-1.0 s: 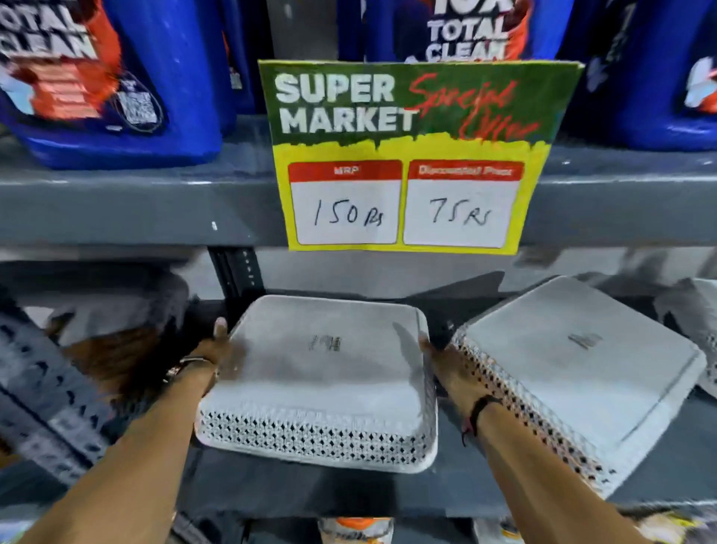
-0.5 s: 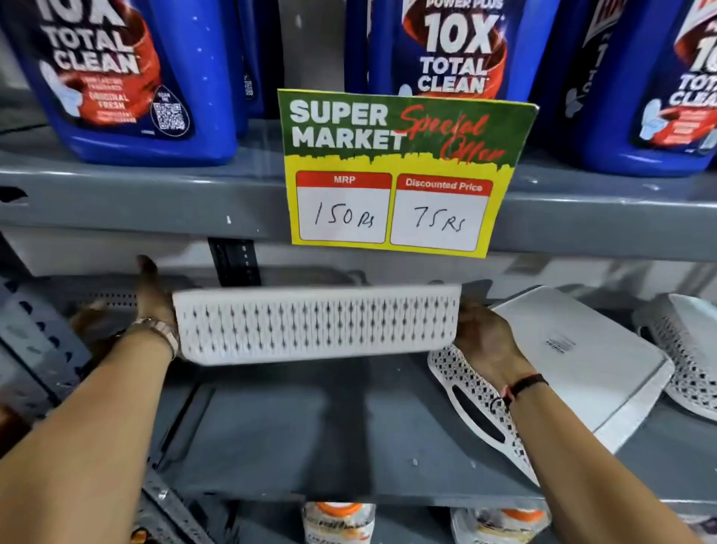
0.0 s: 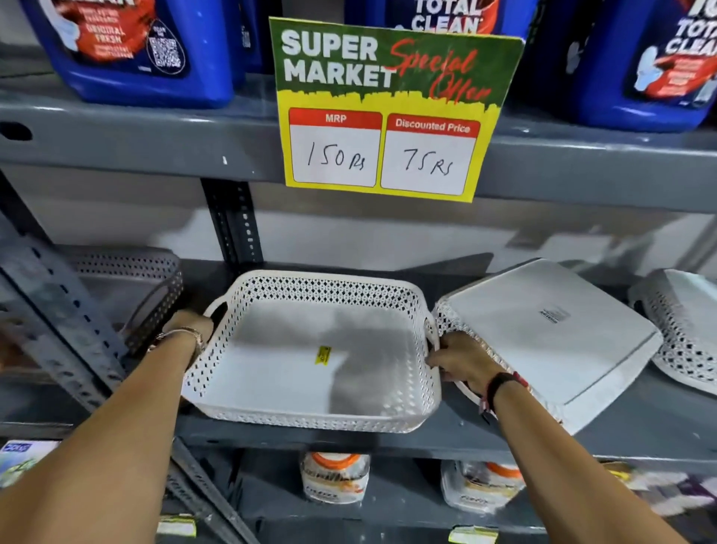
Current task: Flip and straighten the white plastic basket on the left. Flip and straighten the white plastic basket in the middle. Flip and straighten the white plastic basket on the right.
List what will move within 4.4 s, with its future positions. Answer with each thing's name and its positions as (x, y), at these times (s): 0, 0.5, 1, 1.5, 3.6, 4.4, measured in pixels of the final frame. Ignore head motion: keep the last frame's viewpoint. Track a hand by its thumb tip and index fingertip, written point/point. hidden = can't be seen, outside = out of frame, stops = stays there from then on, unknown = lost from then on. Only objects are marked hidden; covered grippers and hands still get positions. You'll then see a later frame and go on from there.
white perforated plastic basket: (549, 337) (550, 344) (540, 347) hidden (469, 358) (469, 358)
white perforated plastic basket: (681, 325) (681, 325) (681, 325) (681, 325) outside outside
left hand: (206, 323)/(201, 334) (254, 295)/(218, 286) (493, 311)/(458, 327) unknown
right hand: (428, 365)/(423, 357) (444, 314)/(455, 330) (629, 307)/(608, 316) unknown

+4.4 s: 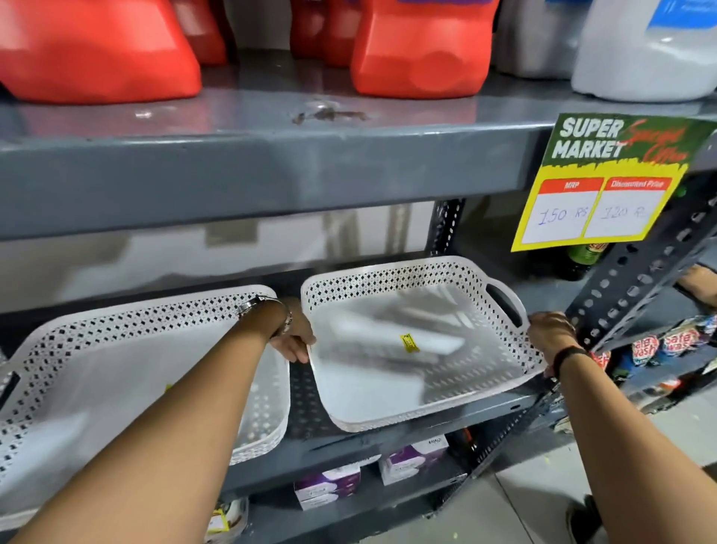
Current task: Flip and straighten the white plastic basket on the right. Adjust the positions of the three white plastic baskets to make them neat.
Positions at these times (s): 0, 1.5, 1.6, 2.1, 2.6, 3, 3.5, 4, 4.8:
white perforated plastic basket: (140, 393) (202, 384) (203, 383) (208, 360) (206, 367) (203, 382) stops
white perforated plastic basket: (417, 340) (377, 347) (377, 347) (372, 318) (374, 322) (387, 342) (389, 344) (394, 349) (389, 351)
left hand: (315, 342)/(307, 347) outside outside (13, 367)/(15, 329) (3, 379)/(8, 340) outside stops
right hand: (540, 333)/(529, 333) (278, 337)/(283, 303) (284, 341)/(284, 303) (286, 315)/(284, 287) (285, 321)/(281, 297) (292, 339)/(288, 308) stops

